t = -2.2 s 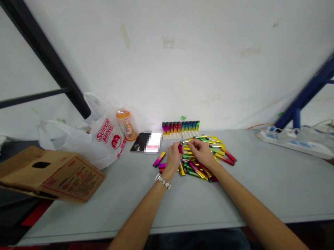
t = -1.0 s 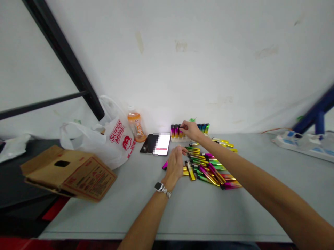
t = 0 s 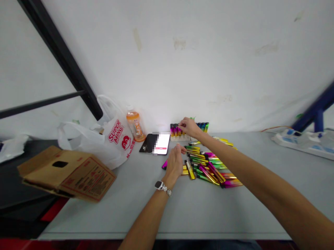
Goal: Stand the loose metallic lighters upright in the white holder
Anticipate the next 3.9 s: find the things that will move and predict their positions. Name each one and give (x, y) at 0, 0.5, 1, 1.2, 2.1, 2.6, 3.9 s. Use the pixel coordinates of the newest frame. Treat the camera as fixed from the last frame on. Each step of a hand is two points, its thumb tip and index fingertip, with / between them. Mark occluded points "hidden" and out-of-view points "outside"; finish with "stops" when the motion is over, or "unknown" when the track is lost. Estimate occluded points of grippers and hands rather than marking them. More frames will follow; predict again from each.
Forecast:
red and gold lighter: hidden hidden hidden hidden (210, 139) (217, 139) (215, 147)
left hand: (178, 145)/(186, 153) (177, 145)/(186, 152) (179, 144)/(187, 151) (185, 140)/(191, 149) (199, 142)/(202, 150) (193, 142)/(203, 152) (195, 142)/(202, 154)
right hand: (180, 127)/(179, 128) (180, 132)/(178, 126) (202, 139)/(198, 140) (210, 143)/(205, 144) (208, 144)/(210, 143) (211, 136)/(210, 138) (209, 143)/(211, 151)

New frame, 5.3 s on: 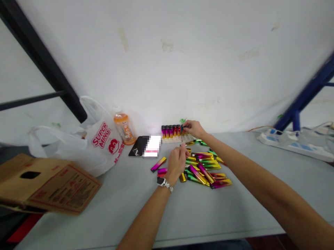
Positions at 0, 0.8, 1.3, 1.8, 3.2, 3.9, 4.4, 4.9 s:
red and gold lighter: hidden hidden hidden hidden (209, 147) (204, 148) (207, 149) (202, 151)
left hand: (184, 144)/(189, 157) (179, 142)/(185, 153) (188, 145)/(189, 155) (199, 151)/(198, 160) (196, 150)/(196, 149) (194, 154)/(196, 155) stops
right hand: (185, 129)/(182, 127) (184, 131)/(181, 127) (209, 153)/(203, 149) (211, 162)/(210, 162) (208, 144)/(209, 148) (205, 141)/(204, 151) (207, 140)/(203, 154) (201, 146)/(200, 156)

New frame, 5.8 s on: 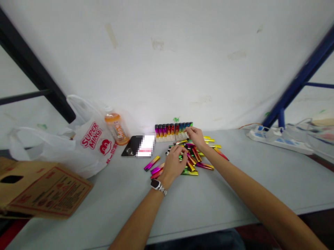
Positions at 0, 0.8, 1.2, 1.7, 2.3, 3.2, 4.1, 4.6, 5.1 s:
red and gold lighter: (186, 131) (205, 153) (204, 152) (183, 129) stops
red and gold lighter: (157, 175) (157, 175) (157, 175) (157, 175) (157, 175) (157, 175) (168, 165) (176, 138) (177, 142)
left hand: (185, 154)/(188, 155) (186, 153)/(188, 154) (186, 153)/(189, 154) (185, 153)/(188, 155) (186, 154)/(188, 156) (183, 153)/(185, 154) (170, 166)/(165, 166) (182, 138)/(180, 140) unknown
right hand: (187, 128)/(185, 132) (204, 160)/(203, 160) (202, 159)/(205, 158) (186, 131)/(184, 128) (181, 129)/(178, 128) (181, 133)/(180, 124) (176, 146)/(176, 147) (187, 140)/(185, 146) (195, 137)/(190, 148)

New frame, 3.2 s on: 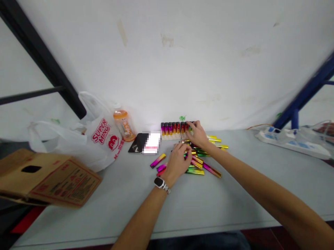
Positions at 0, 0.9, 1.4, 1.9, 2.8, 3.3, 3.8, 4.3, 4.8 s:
red and gold lighter: (161, 173) (174, 162) (183, 136) (184, 140) (186, 149) (186, 149) (189, 144) (191, 127) (190, 127)
left hand: (189, 151)/(192, 153) (176, 164)/(171, 164) (189, 136)/(187, 138) unknown
right hand: (188, 131)/(186, 123) (183, 145)/(182, 145) (194, 138)/(192, 145) (203, 136)/(196, 146) (200, 138)/(194, 149) (199, 139)/(194, 148) (193, 143)/(194, 141) (193, 126)/(194, 125) (191, 125)/(190, 125)

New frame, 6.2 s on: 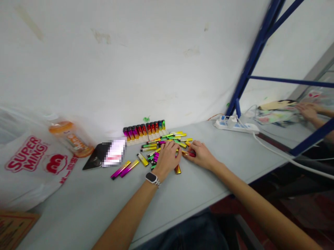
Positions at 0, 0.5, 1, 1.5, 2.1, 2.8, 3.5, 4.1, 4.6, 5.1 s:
red and gold lighter: (189, 153) (179, 141) (175, 144) (172, 147) (171, 147) (167, 138) (159, 127) stops
left hand: (181, 149)/(180, 152) (166, 147)/(168, 145) (156, 148)/(158, 148) (158, 150)/(161, 150) (160, 151)/(162, 151) (160, 152)/(162, 153) (158, 153)/(161, 152) (159, 152)/(161, 153) (169, 152)/(170, 153) (171, 152)/(170, 155)
right hand: (185, 155)/(190, 154) (174, 143)/(176, 143) unknown

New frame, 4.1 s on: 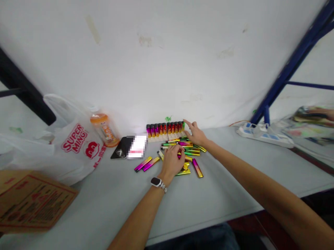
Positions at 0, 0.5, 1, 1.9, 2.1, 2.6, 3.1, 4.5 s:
red and gold lighter: (215, 151) (216, 149) (213, 150) (194, 141) (194, 145) (195, 145) (196, 142) (184, 127)
left hand: (182, 152)/(184, 152) (193, 153)/(193, 154) (194, 153)/(193, 156) (183, 147)/(183, 153) (185, 149)/(185, 155) (187, 150)/(186, 156) (186, 150)/(185, 157) (182, 149)/(182, 154)
right hand: (187, 132)/(185, 123) (213, 149)/(215, 150) (211, 149)/(214, 153) (188, 137)/(192, 147) (187, 141)/(191, 151) (188, 141)/(191, 150) (192, 140)/(191, 144) (184, 126)/(184, 125)

